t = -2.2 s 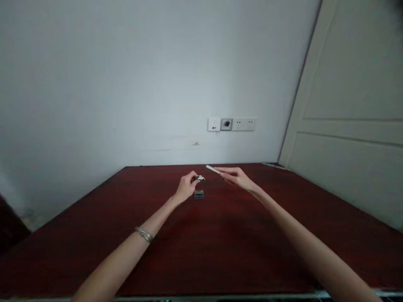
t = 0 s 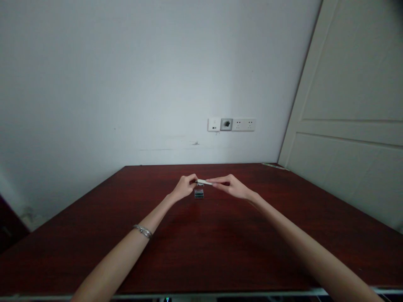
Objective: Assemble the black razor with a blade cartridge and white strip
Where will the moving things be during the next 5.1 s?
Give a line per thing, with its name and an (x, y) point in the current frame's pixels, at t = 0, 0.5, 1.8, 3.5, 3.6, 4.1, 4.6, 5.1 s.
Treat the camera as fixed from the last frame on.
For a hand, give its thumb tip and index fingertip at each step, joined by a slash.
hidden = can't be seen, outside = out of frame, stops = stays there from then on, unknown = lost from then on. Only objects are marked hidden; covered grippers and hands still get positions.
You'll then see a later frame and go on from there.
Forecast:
black and silver razor handle: (198, 183) (198, 178) (198, 178) hidden (201, 178) (200, 176) (200, 175) (197, 182)
white toothbrush: (214, 185) (215, 185) (209, 191) (205, 194) (206, 189) (207, 189) (204, 194) (215, 169)
right hand: (215, 187)/(206, 181) (213, 183)/(208, 182) (208, 187)/(202, 191) (205, 189)/(199, 192) (206, 188)/(200, 191) (206, 187)/(201, 190) (204, 192)/(199, 195) (216, 169)/(216, 174)

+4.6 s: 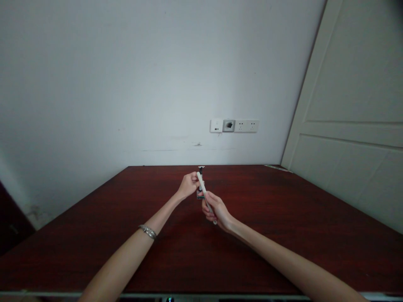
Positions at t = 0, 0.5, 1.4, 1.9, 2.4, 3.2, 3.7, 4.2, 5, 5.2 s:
black and silver razor handle: (201, 176) (198, 183) (200, 186) (201, 186) (200, 184) (200, 183) (198, 179) stops
white toothbrush: (206, 195) (216, 170) (212, 172) (211, 171) (214, 170) (215, 171) (220, 170) (222, 183) (223, 199) (221, 200)
left hand: (204, 183)/(201, 181) (202, 184)/(201, 186) (204, 186)/(204, 189) (204, 188)/(204, 191) (203, 186)/(203, 188) (204, 185)/(203, 187) (202, 182)/(201, 181) stops
right hand: (206, 193)/(201, 196) (217, 171)/(218, 175) (212, 171)/(217, 177) (211, 170)/(217, 175) (215, 169)/(223, 176) (216, 169)/(224, 177) (219, 173)/(216, 171) (219, 182)/(221, 181) (220, 195)/(220, 197) (218, 197)/(219, 198)

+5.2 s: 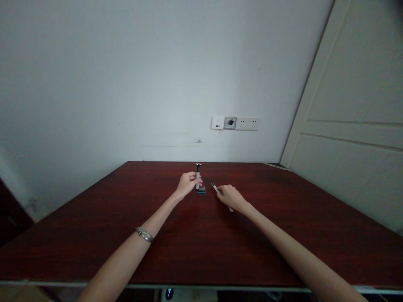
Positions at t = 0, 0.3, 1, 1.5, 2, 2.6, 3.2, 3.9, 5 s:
blade cartridge with green strip: (201, 194) (201, 194) (201, 194) (201, 194) (201, 194) hidden hidden (202, 187) (204, 181)
right hand: (218, 193)/(218, 194) (221, 193)/(220, 192) (222, 202)/(217, 201) (215, 187)/(212, 186) (202, 189)/(200, 190) (201, 191)/(201, 191) (200, 188)/(202, 191) (202, 185)/(202, 187) (205, 180)/(203, 182)

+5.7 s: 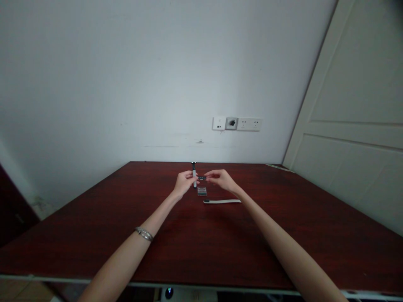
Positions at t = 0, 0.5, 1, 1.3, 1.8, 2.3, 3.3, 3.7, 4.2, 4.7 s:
black and silver razor handle: (194, 174) (192, 171) (195, 174) (197, 175) (199, 177) (201, 180) stops
blade cartridge with green strip: (202, 179) (205, 173) (207, 164) (207, 162) (205, 164) (203, 165) stops
left hand: (199, 177)/(198, 175) (198, 173)/(195, 170) (201, 177)/(197, 175) (204, 180)/(199, 178) (207, 183)/(198, 184) (208, 186)/(199, 187) (205, 184)/(199, 187) stops
right hand: (207, 180)/(205, 177) (210, 175)/(208, 172) (212, 167)/(210, 165) (211, 164)/(209, 162) (210, 166)/(209, 164) (209, 168)/(207, 165) (207, 170)/(204, 167) stops

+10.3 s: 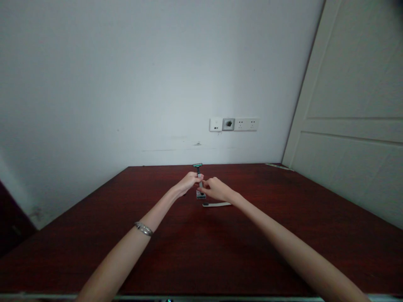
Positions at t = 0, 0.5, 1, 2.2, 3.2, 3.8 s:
black and silver razor handle: (200, 179) (203, 181) (211, 187) (212, 192) (212, 193) (214, 198)
blade cartridge with green strip: (198, 165) (202, 166) (208, 177) (209, 183) (209, 183) hidden
black blade cartridge: (179, 193) (179, 193) (179, 193) (183, 194) (184, 189) (199, 182)
left hand: (205, 179)/(205, 180) (208, 180)/(209, 182) (186, 181)/(187, 179) (183, 193)/(177, 194) (189, 189)/(186, 187) (195, 181)/(200, 183)
right hand: (199, 189)/(207, 195) (202, 190)/(208, 196) (212, 194)/(217, 198) (211, 193)/(219, 199) (210, 190)/(212, 194) (204, 185)/(201, 181)

